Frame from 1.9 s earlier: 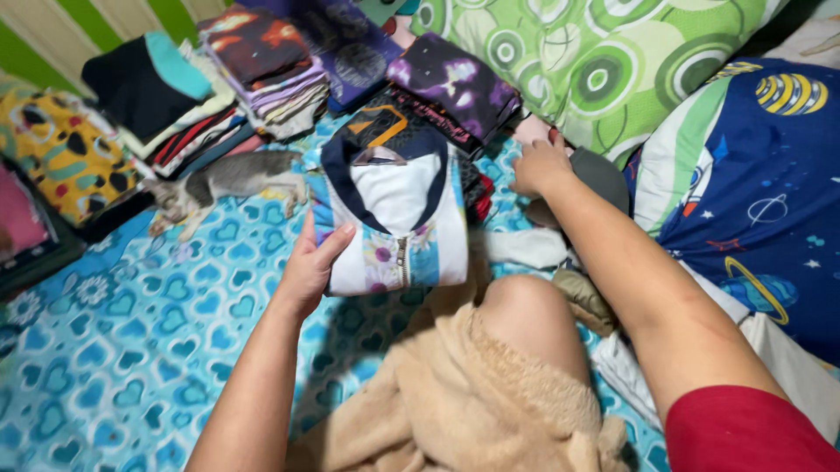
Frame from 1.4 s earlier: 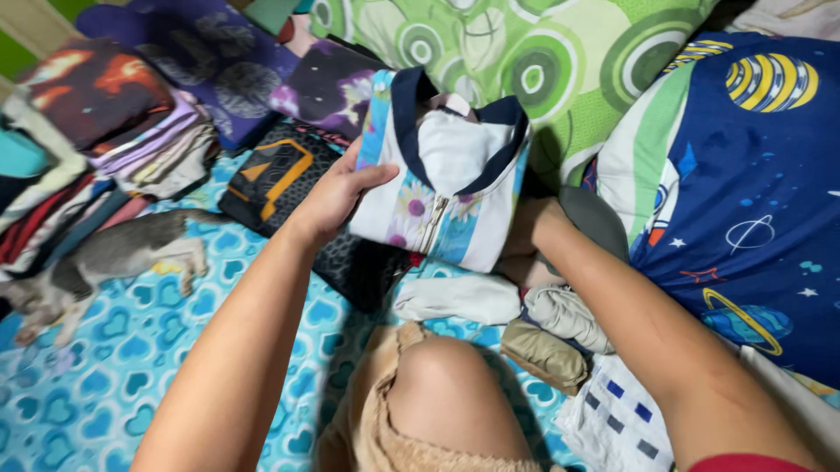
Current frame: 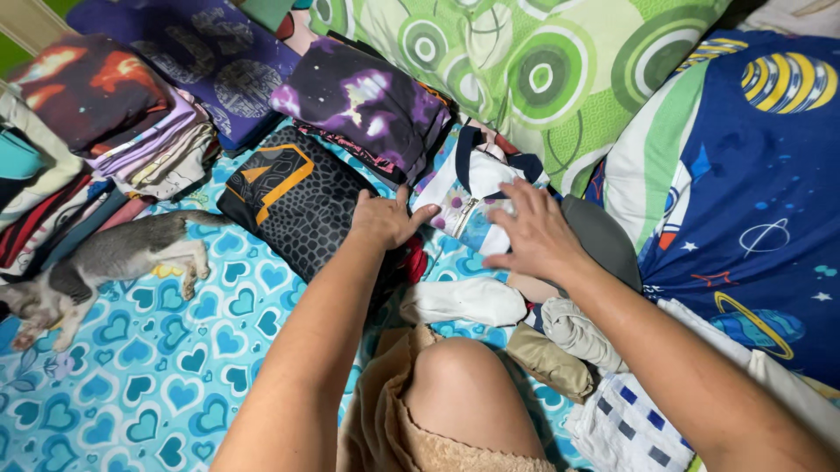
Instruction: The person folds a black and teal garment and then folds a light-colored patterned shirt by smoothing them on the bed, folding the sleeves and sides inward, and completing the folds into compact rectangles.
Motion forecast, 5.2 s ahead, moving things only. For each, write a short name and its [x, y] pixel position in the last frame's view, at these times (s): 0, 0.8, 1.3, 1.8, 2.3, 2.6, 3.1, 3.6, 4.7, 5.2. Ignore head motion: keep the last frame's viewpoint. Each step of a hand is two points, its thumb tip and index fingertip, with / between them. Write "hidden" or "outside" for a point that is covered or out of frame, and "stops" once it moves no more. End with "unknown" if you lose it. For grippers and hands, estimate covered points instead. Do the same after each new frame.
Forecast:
folded white floral zip jacket with navy collar: [475, 194] [435, 232] stops
left hand: [437, 207]/[403, 183] [323, 307]/[301, 287] outside outside outside outside outside outside outside outside
right hand: [489, 264]/[490, 213] [300, 336]/[278, 307] outside outside outside outside outside [76, 343]/[79, 340] [70, 342]/[25, 334] [164, 363]/[116, 340]

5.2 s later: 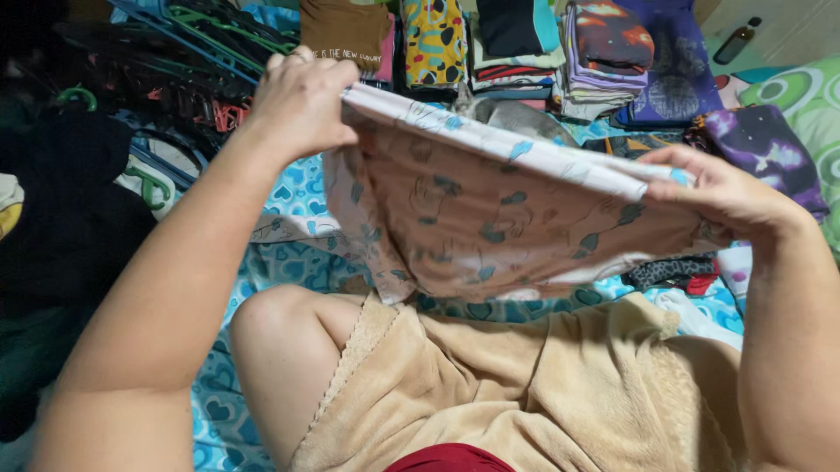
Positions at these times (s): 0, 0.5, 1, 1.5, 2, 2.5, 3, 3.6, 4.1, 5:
pale pink unicorn-print long-sleeve shirt: [492, 210] [470, 157] [385, 239] [376, 304] [419, 123] [397, 246] [386, 299] [409, 285] [404, 291] [400, 280]
left hand: [345, 127]/[345, 88] [277, 47]/[287, 44] [258, 115]/[253, 106] [289, 288]/[291, 303] [270, 109]/[273, 88] [244, 281]/[257, 260] [273, 254]/[276, 245] [297, 217]/[285, 206] [314, 202]/[290, 202] [282, 184]/[279, 187]
right hand: [676, 172]/[659, 145] [683, 153]/[696, 133] [532, 298]/[512, 271] [434, 345]/[441, 303] [588, 128]/[591, 99] [553, 292]/[537, 280] [498, 273]/[505, 265] [547, 176]/[545, 177] [517, 246]/[532, 235] [467, 188]/[461, 190]

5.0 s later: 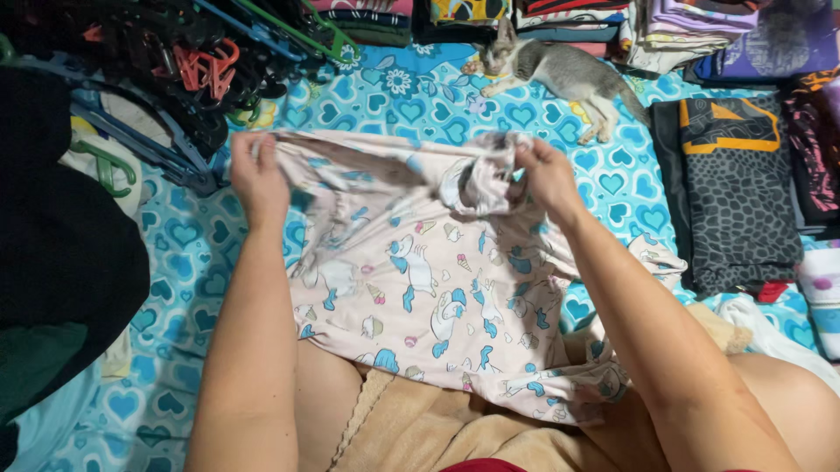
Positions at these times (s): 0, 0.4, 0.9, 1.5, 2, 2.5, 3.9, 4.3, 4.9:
pale pink unicorn-print long-sleeve shirt: [427, 269] [422, 264] [421, 274] [404, 231] [403, 208] [409, 206] [406, 206] [404, 200] [392, 192]
left hand: [274, 139]/[269, 142] [229, 147]/[224, 144] [271, 186]/[259, 173] [242, 95]/[240, 94] [276, 106]/[240, 98] [266, 138]/[242, 146] [302, 102]/[280, 68] [281, 72]/[265, 65] [287, 140]/[257, 123]
right hand: [518, 152]/[507, 153] [671, 89]/[673, 83] [535, 204]/[545, 192] [579, 92]/[569, 92] [514, 107]/[542, 79] [566, 125]/[566, 133] [501, 90]/[538, 69] [526, 84]/[540, 78] [483, 159]/[499, 128]

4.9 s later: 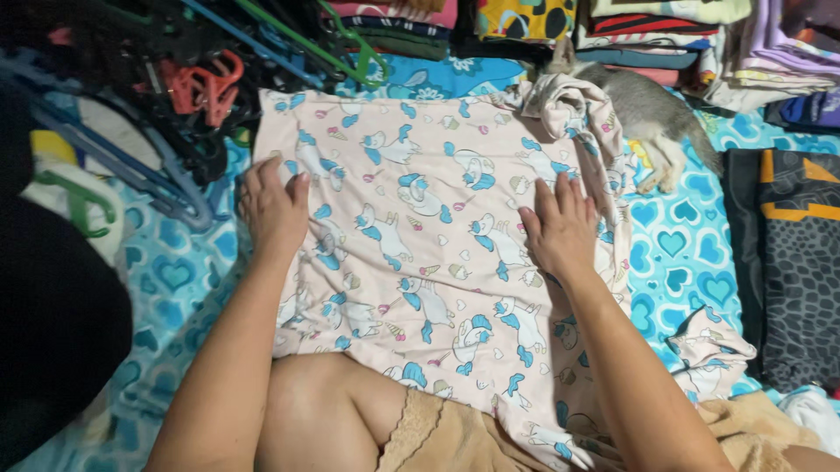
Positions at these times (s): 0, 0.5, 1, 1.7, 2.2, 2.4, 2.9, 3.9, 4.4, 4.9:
pale pink unicorn-print long-sleeve shirt: [420, 243] [418, 258] [420, 255] [421, 270] [435, 261] [434, 257] [438, 240] [433, 212] [433, 221] [420, 244]
left hand: [308, 180]/[277, 159] [264, 290]/[255, 288] [237, 292]/[228, 296] [251, 322]/[259, 304] [275, 351]/[280, 331] [275, 354]/[278, 323] [254, 266]/[253, 256] [242, 230]/[238, 231] [243, 238]/[234, 241] [233, 258]/[221, 261]
right hand: [524, 212]/[544, 179] [437, 433]/[421, 397] [447, 414]/[425, 380] outside/[550, 442] [566, 457]/[563, 434] [609, 445]/[587, 427] [658, 288]/[654, 266] [600, 261]/[597, 274] [597, 302]/[610, 296] [586, 332]/[600, 323]

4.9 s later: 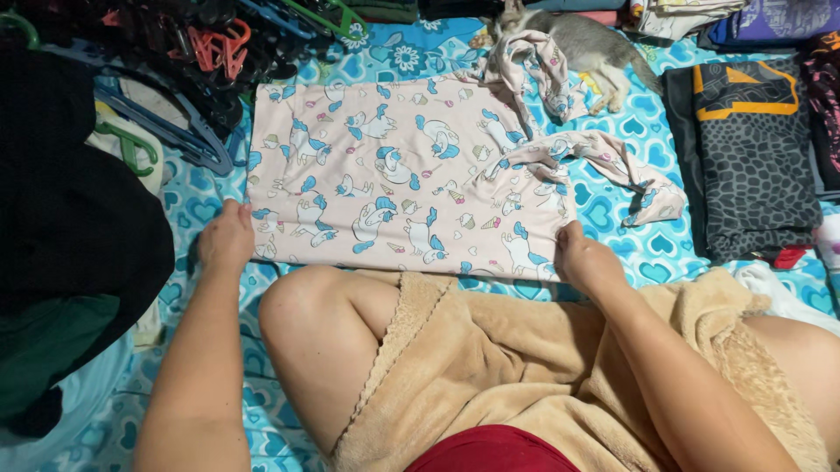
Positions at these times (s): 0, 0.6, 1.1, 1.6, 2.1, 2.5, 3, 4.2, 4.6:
pale pink unicorn-print long-sleeve shirt: [409, 177] [401, 180] [402, 183] [407, 183] [384, 181] [401, 186] [429, 185] [402, 188] [410, 186]
left hand: [248, 203]/[237, 210] [235, 193]/[226, 200] [244, 203]/[230, 212] [326, 175]/[315, 161] [558, 171]/[531, 136] [576, 115]/[574, 106] [374, 44]/outside [239, 92]/[205, 71] [311, 87]/[248, 44]
right hand: [561, 241]/[573, 233] [544, 250]/[544, 240] [553, 248]/[546, 231] [514, 242]/[522, 219] [508, 255]/[513, 215] [511, 254]/[515, 217] [512, 258]/[515, 222] [511, 256]/[517, 221] [541, 223]/[539, 204]

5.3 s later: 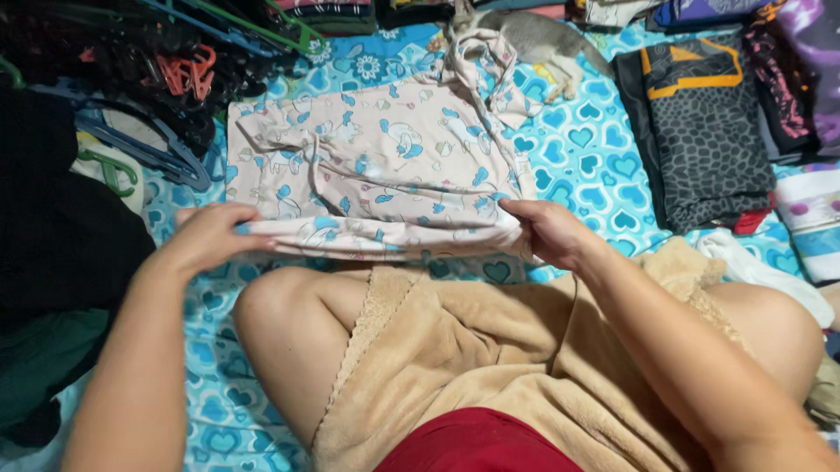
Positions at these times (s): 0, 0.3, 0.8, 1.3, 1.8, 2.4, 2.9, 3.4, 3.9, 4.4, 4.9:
pale pink unicorn-print long-sleeve shirt: [378, 170] [380, 200] [369, 202] [374, 206] [373, 207] [378, 217] [382, 217] [386, 214] [373, 211] [381, 221] [366, 193]
left hand: [269, 248]/[256, 226] [267, 313]/[256, 281] [432, 289]/[412, 282] [421, 346]/[413, 328] [430, 356]/[429, 329] [343, 157]/[297, 135] [281, 120]/[272, 113] [273, 120]/[266, 111] [362, 144]/[345, 126] [437, 124]/[431, 98] [464, 104]/[459, 81]
right hand: [509, 202]/[494, 216] [518, 304]/[515, 318] [526, 287]/[518, 285] [530, 323]/[527, 301] [520, 341]/[514, 329] [404, 297]/[396, 275] [413, 300]/[399, 270] [414, 299]/[400, 268] [458, 120]/[468, 107] [460, 37]/[464, 61] outside

